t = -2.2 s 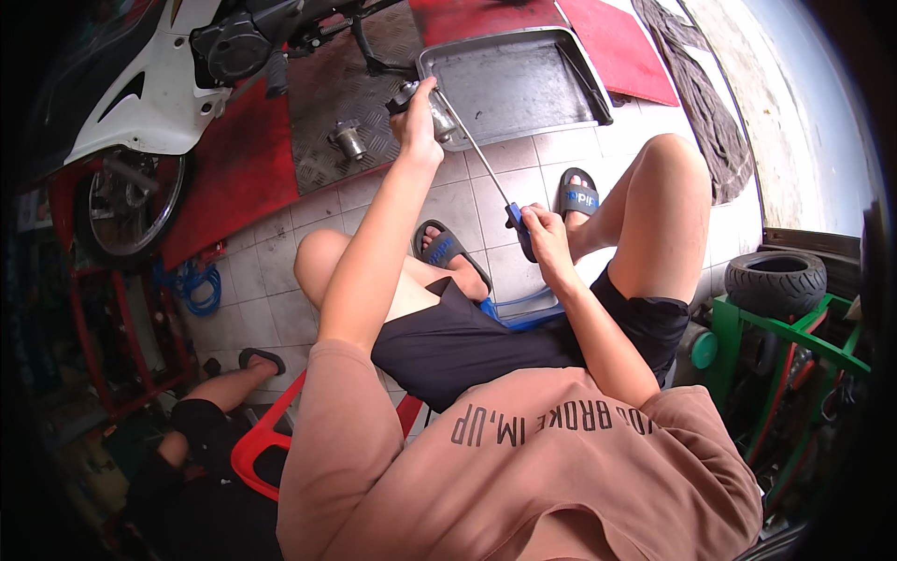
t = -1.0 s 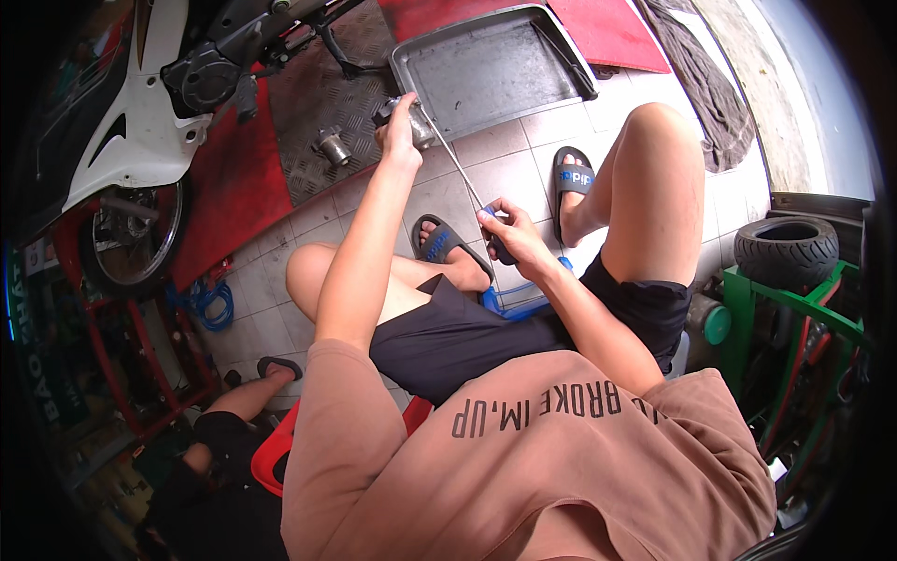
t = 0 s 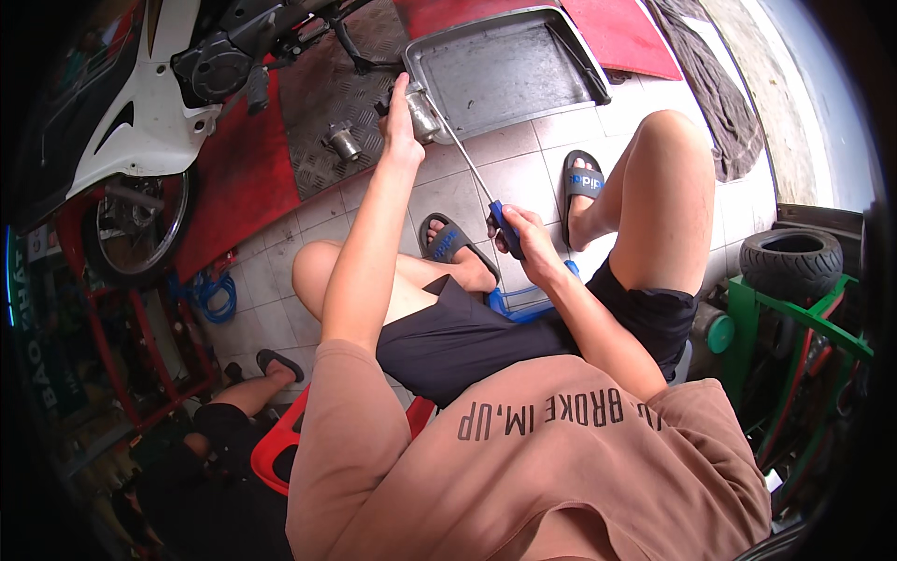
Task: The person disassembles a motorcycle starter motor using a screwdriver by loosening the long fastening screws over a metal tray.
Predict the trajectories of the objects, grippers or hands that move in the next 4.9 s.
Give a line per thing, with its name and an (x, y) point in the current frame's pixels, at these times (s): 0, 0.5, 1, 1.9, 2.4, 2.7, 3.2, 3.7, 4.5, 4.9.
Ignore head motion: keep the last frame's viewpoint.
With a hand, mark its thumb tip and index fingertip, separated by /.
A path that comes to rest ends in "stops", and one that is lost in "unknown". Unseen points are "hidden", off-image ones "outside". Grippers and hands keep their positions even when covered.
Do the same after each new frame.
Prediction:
left hand: (405, 76)/(415, 91) (380, 67)/(407, 76) (371, 70)/(404, 80) (381, 69)/(409, 81) (381, 67)/(406, 79) (376, 68)/(402, 79) (380, 68)/(408, 80) (372, 71)/(405, 82) (375, 72)/(406, 82) (381, 72)/(402, 84)

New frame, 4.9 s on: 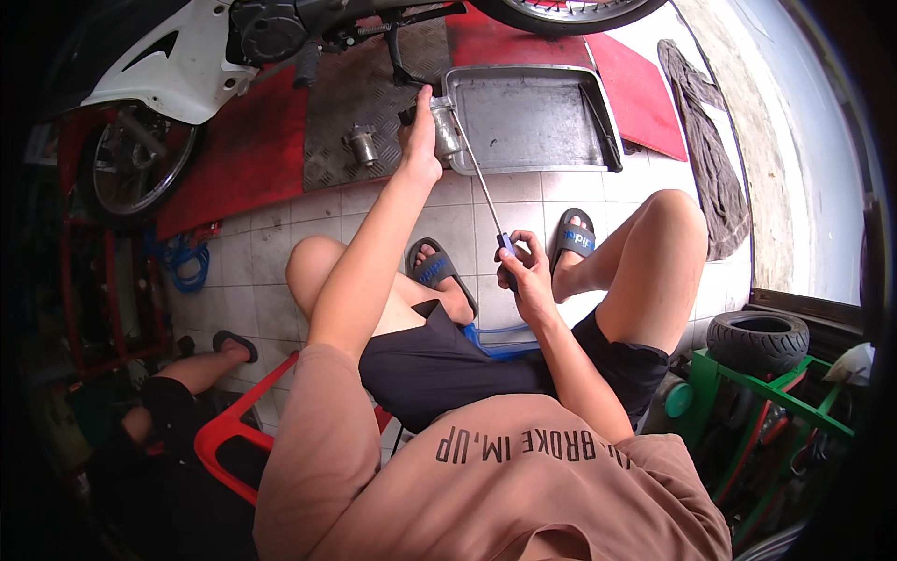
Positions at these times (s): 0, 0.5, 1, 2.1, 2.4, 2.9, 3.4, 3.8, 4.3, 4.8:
metal cylindrical starter motor: (443, 129) (442, 130) (435, 131) (440, 147) (440, 149) (438, 148) (445, 151) (446, 151) stops
long blue-handled screwdriver: (489, 201) (488, 203) (488, 202) (480, 212) (481, 215) (482, 212) (483, 217) (485, 217) stops
left hand: (428, 88)/(441, 105) (424, 87)/(444, 106) (417, 91)/(440, 109) (425, 110)/(445, 124) (426, 110)/(444, 126) (429, 108)/(441, 127) (442, 108)/(446, 130) (442, 109)/(446, 131) (447, 113)/(452, 133) (447, 117)/(455, 134)
right hand: (507, 246)/(505, 244) (503, 248)/(498, 254) (505, 248)/(502, 243) (499, 255)/(490, 256) (502, 252)/(489, 256) (503, 252)/(492, 258) (497, 252)/(486, 262) (497, 253)/(490, 261) stops

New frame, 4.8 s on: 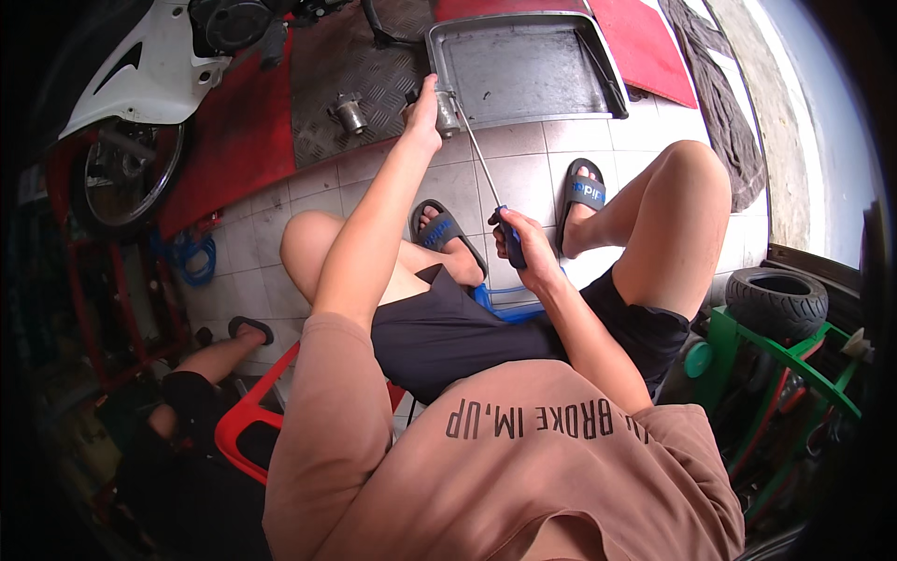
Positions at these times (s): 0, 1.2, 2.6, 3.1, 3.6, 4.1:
left hand: (433, 75)/(444, 91) (438, 72)/(446, 89) (439, 73)/(449, 92) (439, 71)/(447, 88) (458, 87)/(449, 90) (453, 85)/(446, 87)

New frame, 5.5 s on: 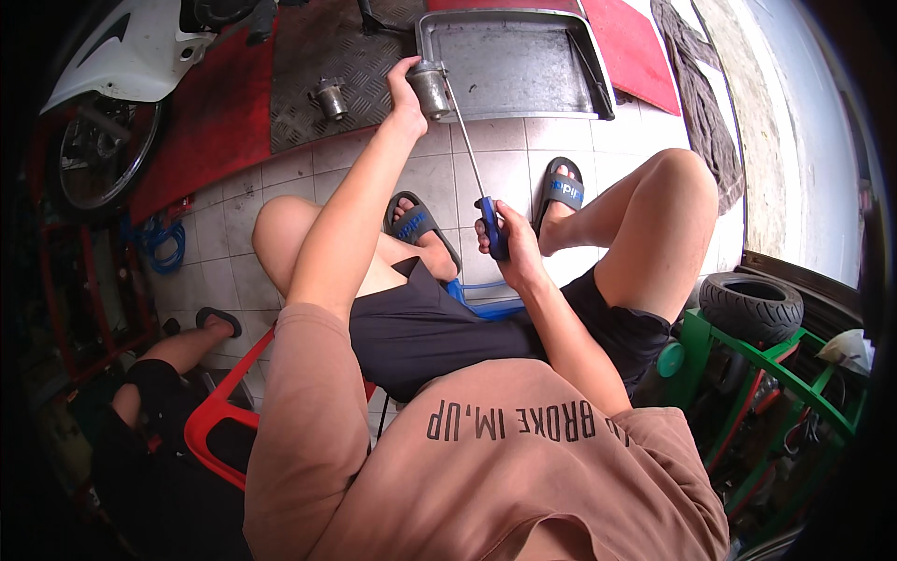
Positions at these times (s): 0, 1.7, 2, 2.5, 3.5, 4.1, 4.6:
metal cylindrical starter motor: (429, 90) (435, 93) (437, 93) (434, 94) (432, 105) stops
long blue-handled screwdriver: (474, 165) (476, 169) (477, 171) (475, 168) (489, 176) (480, 176) (536, 159)
left hand: (417, 56)/(438, 68) (434, 59)/(442, 72) (435, 58)/(444, 71) (436, 61)/(440, 73) (451, 93)/(441, 89) (453, 92)/(445, 93) (448, 87)/(449, 90)
right hand: (496, 205)/(483, 210) (494, 204)/(480, 210) (491, 205)/(483, 205) (485, 210)/(483, 206) (500, 205)/(488, 210) (494, 205)/(483, 210) (499, 193)/(503, 200)

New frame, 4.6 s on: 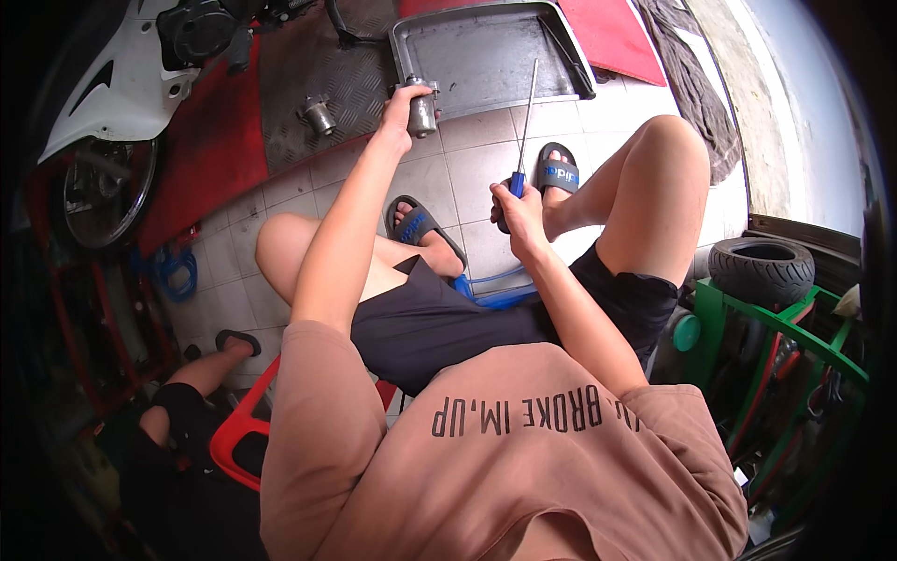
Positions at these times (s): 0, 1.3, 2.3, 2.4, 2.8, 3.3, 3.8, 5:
metal cylindrical starter motor: (421, 109) (321, 67) (415, 65) (435, 70) (468, 73) (481, 77) (483, 74) (498, 67)
long blue-handled screwdriver: (523, 146) (439, 69) outside outside (498, 2) outside outside outside
left hand: (428, 87)/(430, 90) (312, 36)/(319, 40) (381, 4)/(434, 33) (407, 6)/(455, 43) (456, 3)/(478, 47) (458, 7)/(487, 49) (468, 4)/(496, 50) (504, 95)/(483, 35)
right hand: (491, 184)/(496, 190) (450, 99)/(457, 92) (471, 32)/(479, 45) (477, 30)/(482, 39) (490, 69)/(503, 54) (502, 71)/(519, 50) (504, 64)/(530, 48) (508, 72)/(520, 50)

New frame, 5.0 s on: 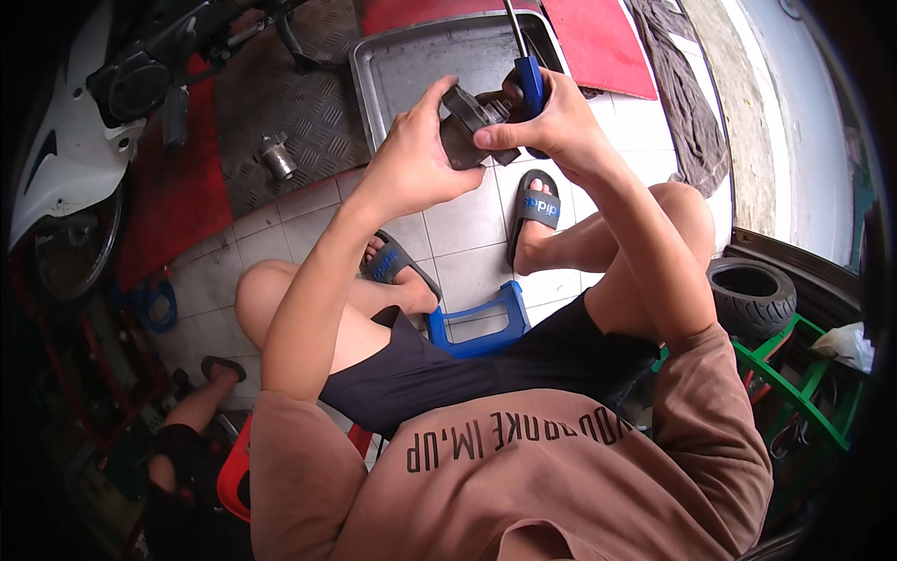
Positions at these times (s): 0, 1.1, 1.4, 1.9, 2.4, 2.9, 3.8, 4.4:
metal cylindrical starter motor: (469, 130) (386, 111) (368, 107) (324, 106) (327, 120) (332, 121) (308, 259) (338, 130)
long blue-handled screwdriver: (517, 36) (542, 76) (538, 72) (485, 160) (459, 174) (463, 174) (517, 344) (440, 257)
left hand: (476, 167)/(454, 83) (364, 98)/(444, 98) (309, 72)/(409, 69) (295, 57)/(328, 64) (282, 74)/(324, 74) (286, 75)/(324, 76) (212, 224)/(263, 199) (285, 98)/(320, 94)
right hand: (482, 144)/(498, 105) (558, 109)/(556, 95) (543, 101)/(554, 109) (546, 225)/(538, 194) (516, 246)/(510, 215) (514, 249)/(509, 214) (567, 383)/(577, 367) (533, 277)/(609, 232)

